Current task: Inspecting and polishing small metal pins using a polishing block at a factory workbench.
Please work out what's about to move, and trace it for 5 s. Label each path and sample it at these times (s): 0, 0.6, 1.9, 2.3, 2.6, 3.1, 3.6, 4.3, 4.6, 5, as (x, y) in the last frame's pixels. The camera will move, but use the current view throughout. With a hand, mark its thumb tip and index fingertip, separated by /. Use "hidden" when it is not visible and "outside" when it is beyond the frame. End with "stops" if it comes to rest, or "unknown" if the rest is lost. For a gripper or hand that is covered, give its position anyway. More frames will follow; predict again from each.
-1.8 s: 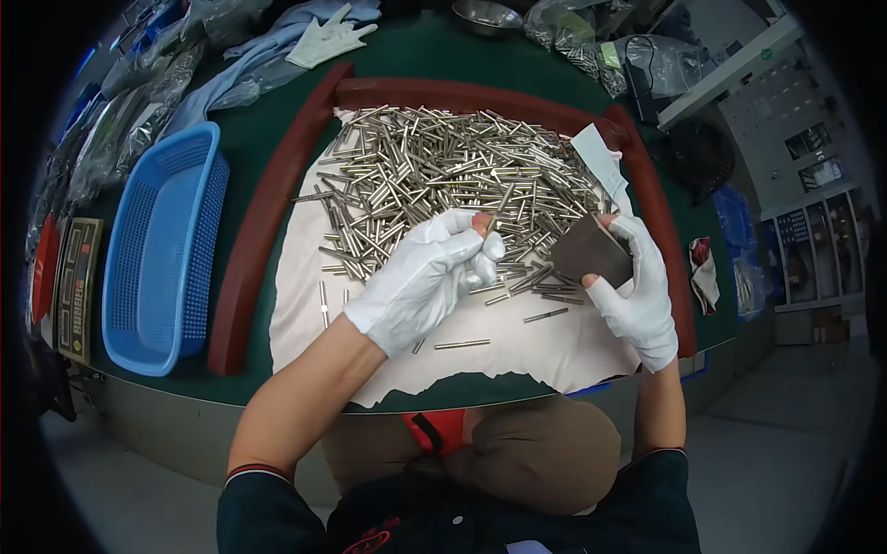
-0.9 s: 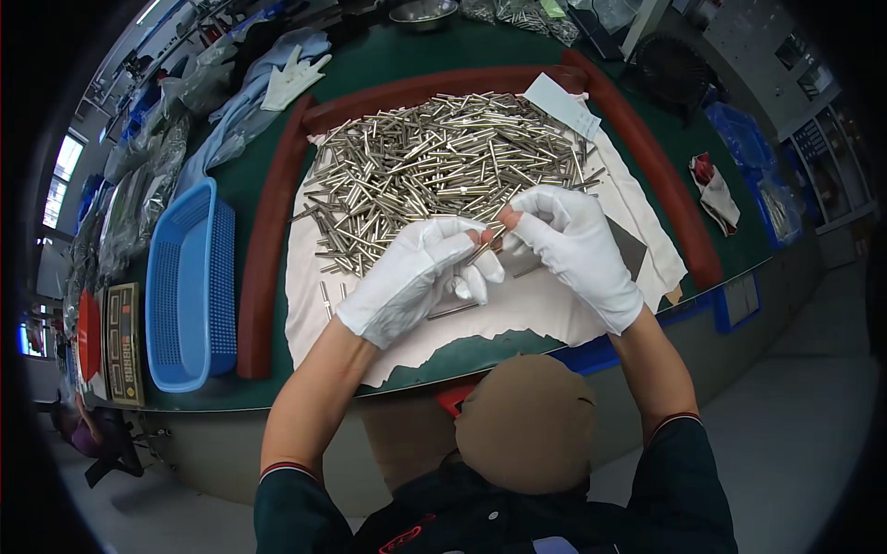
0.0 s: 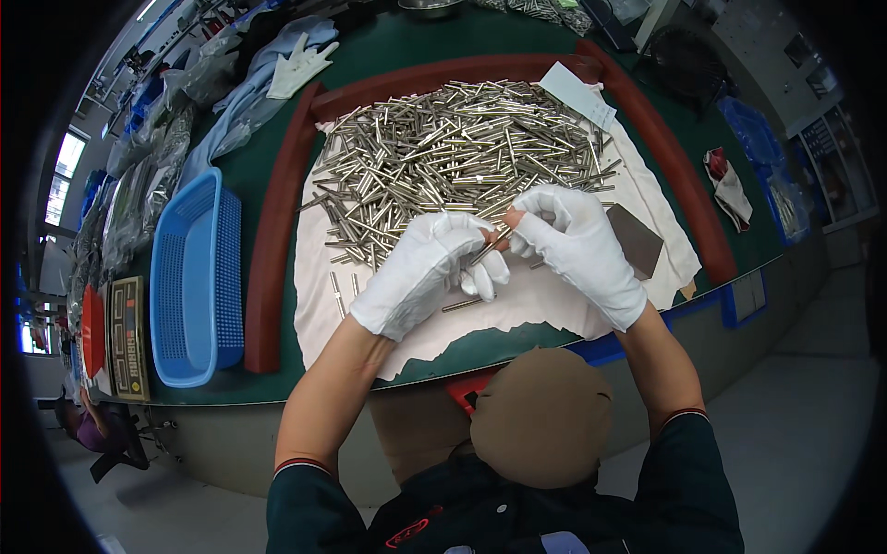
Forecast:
dark grey polishing block: (635, 241) (635, 241) (600, 288) (590, 297) (587, 290) (586, 293) (587, 291) (593, 295) (597, 297) (587, 290)
small steel pin: (488, 248) (512, 243) (549, 288) stops
left hand: (481, 235)/(496, 248) (487, 251)/(492, 255) (527, 296)/(529, 289) (531, 295)/(536, 291) (533, 295)/(530, 297) (529, 294)/(527, 294) (531, 293)/(528, 295) (533, 296)/(534, 291) (531, 299)/(530, 298) (532, 301)/(529, 301)
right hand: (504, 216)/(502, 229) (517, 224)/(512, 233) (592, 327)/(608, 277) (580, 332)/(599, 284) (575, 324)/(592, 277) (575, 320)/(595, 277) (578, 321)/(598, 276) (584, 325)/(603, 281) (586, 328)/(608, 283) (575, 319)/(595, 277)

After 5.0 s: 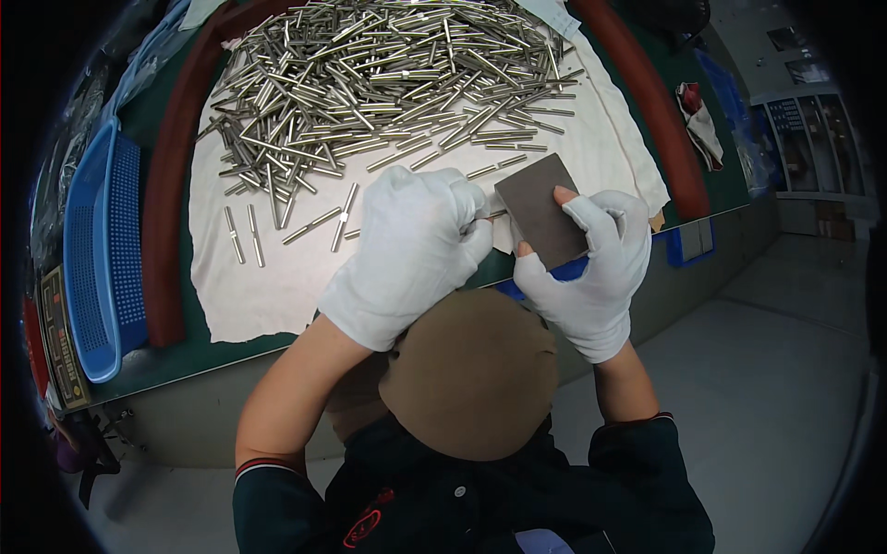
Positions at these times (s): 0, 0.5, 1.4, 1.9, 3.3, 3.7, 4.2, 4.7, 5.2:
dark grey polishing block: (543, 211) (550, 220) (597, 163) stops
small steel pin: (495, 215) (497, 205) (514, 176) (481, 174) (430, 190) (383, 197) (91, 279) hidden hidden
small steel pin: (352, 235) (352, 235) (352, 235) (352, 235) (352, 235) (352, 235) (352, 235) (352, 235) (373, 226)
left hand: (472, 223)/(469, 223) (472, 217)/(463, 222) (483, 196)/(469, 208) (447, 184)/(437, 195) (419, 203)/(411, 183) (343, 222)/(336, 211) (83, 311)/(81, 309) (82, 298)/(73, 294) (327, 260)/(315, 245)
right hand: (526, 247)/(555, 195) (528, 257)/(559, 201) (551, 208)/(563, 185) (462, 177)/(447, 184) (455, 178)/(450, 180) (448, 180)/(442, 173) (481, 179)/(472, 174) (459, 185)/(454, 179) (423, 217)/(417, 209)

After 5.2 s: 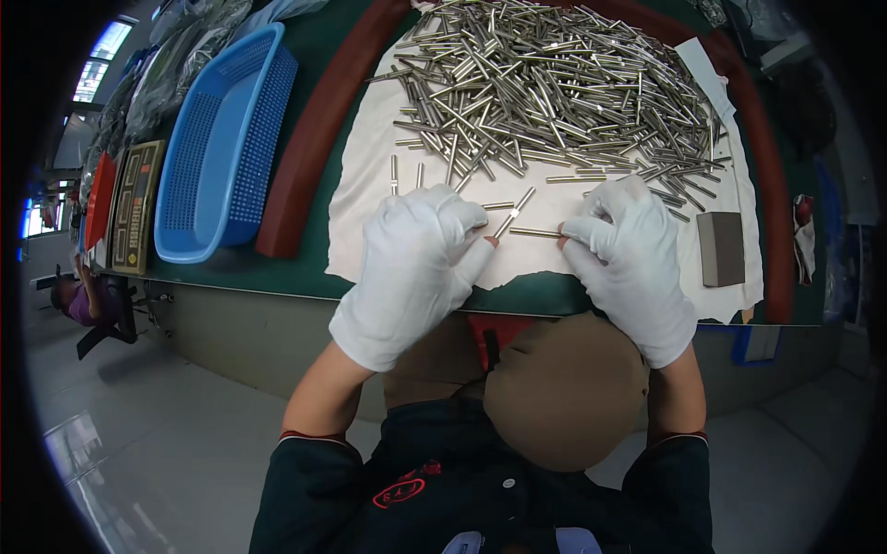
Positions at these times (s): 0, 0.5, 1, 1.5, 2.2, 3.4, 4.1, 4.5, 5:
dark grey polishing block: (721, 248) (721, 248) (721, 248) (721, 248) (721, 248) (727, 252) (640, 251) (636, 252) (635, 242)
small steel pin: (535, 233) (538, 237) (541, 240) (543, 237) (541, 235) (588, 229) (592, 233) stops
left hand: (477, 244)/(473, 227) (500, 241)/(507, 229) (505, 245)/(508, 236) (503, 242)/(507, 236) (510, 243)/(508, 234) (549, 237)/(554, 225) (567, 237)/(566, 235) (572, 236)/(570, 237) (577, 234)/(575, 234)
right hand: (575, 241)/(575, 233) (569, 245)/(571, 238) (573, 244)/(580, 242) (574, 242)/(577, 238) (572, 238)/(575, 231) (705, 269)/(747, 239) (617, 282)/(650, 228) (612, 279)/(646, 228) (614, 270)/(646, 223)

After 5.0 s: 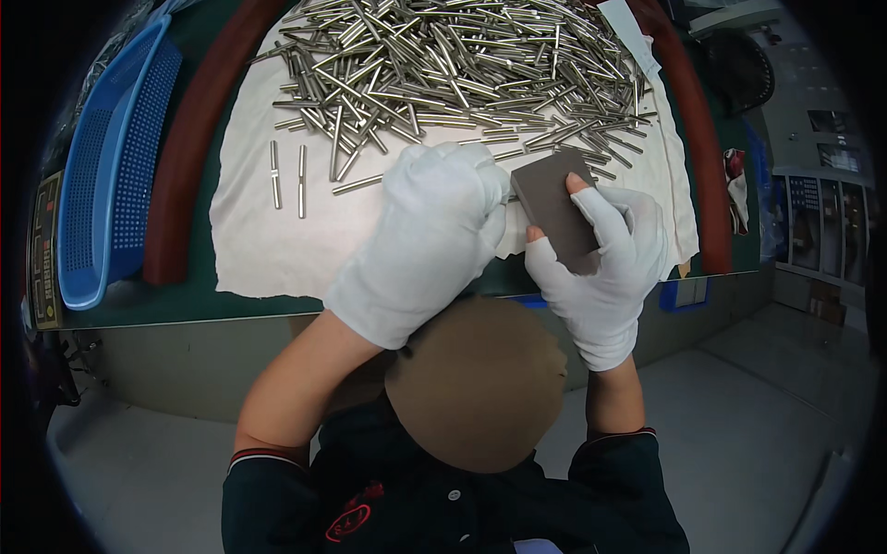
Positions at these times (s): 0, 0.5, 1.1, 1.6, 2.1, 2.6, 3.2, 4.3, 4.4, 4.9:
dark grey polishing block: (557, 206) (562, 218) (563, 220) (565, 219) (565, 211) (561, 213) (550, 210) (564, 227) (570, 229) (562, 214)
right hand: (534, 240)/(569, 185) (537, 244)/(573, 190) (536, 246)/(573, 192) (540, 249)/(577, 191) (540, 241)/(578, 186) (536, 240)/(575, 188) (530, 240)/(564, 184) (542, 251)/(576, 195) (546, 256)/(583, 199) (540, 246)/(576, 190)

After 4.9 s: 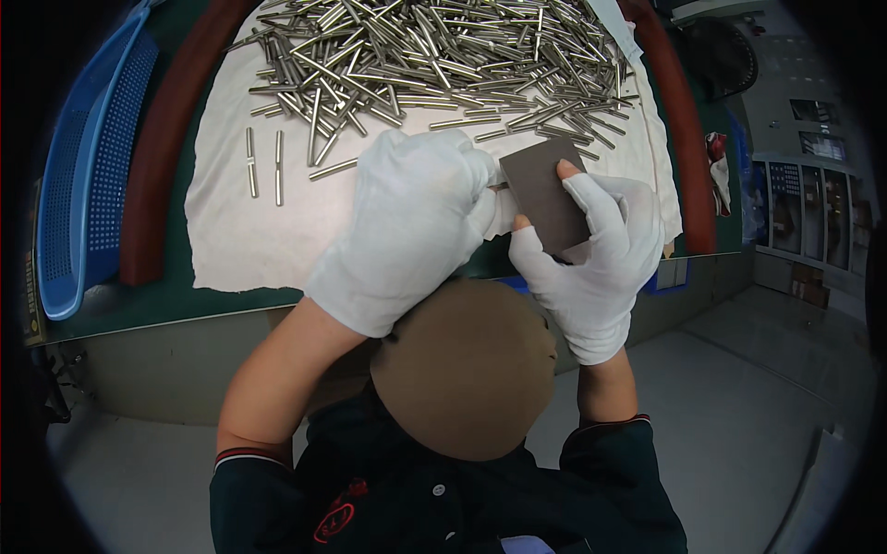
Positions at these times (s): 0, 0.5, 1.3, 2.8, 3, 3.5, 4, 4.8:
dark grey polishing block: (546, 194) (622, 180) (628, 189) stops
small steel pin: (498, 186) (518, 175) (521, 164) (488, 155) (489, 161) (486, 165) (492, 157) (496, 178)
left hand: (478, 192)/(476, 191) (477, 185)/(479, 178) (474, 192)/(490, 186) (455, 166)/(455, 133) (478, 176)/(472, 151) (454, 153)/(467, 141) (463, 174)/(473, 142) (449, 197)/(485, 190)
right hand: (523, 227)/(561, 169) (596, 201)/(651, 164) (495, 155)/(502, 151) (507, 137)/(488, 167) (508, 148)/(491, 159) (501, 164)/(482, 157) (510, 147)/(478, 150) (497, 166)/(477, 167)

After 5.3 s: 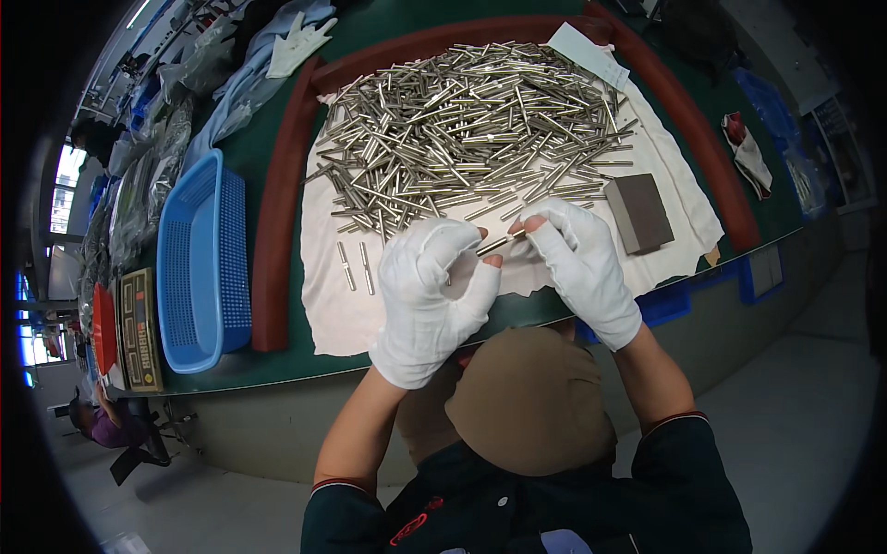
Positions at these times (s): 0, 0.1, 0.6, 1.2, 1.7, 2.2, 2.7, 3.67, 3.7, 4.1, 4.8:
small steel pin: (500, 242) (505, 239) (503, 238) (501, 236) (498, 240) (499, 240) (505, 236) (513, 245) (513, 245) (512, 240) (408, 128)
left hand: (486, 262)/(475, 237) (485, 258)/(478, 240) (484, 256)/(477, 245) (481, 251)/(472, 242) (485, 251)/(478, 240) (484, 251)/(475, 243) (484, 248)/(476, 240) (493, 241)/(503, 247) (492, 241)/(503, 246) (494, 252)/(495, 251) (377, 143)/(385, 138)
right hand: (523, 222)/(510, 232) (521, 223)/(509, 233) (521, 222)/(507, 233) (520, 221)/(506, 233) (508, 236)/(510, 240) (514, 235)/(510, 241) (511, 230)/(510, 238) (518, 234)/(522, 238) (519, 233)/(523, 239) (519, 224)/(537, 242) (426, 121)/(428, 140)

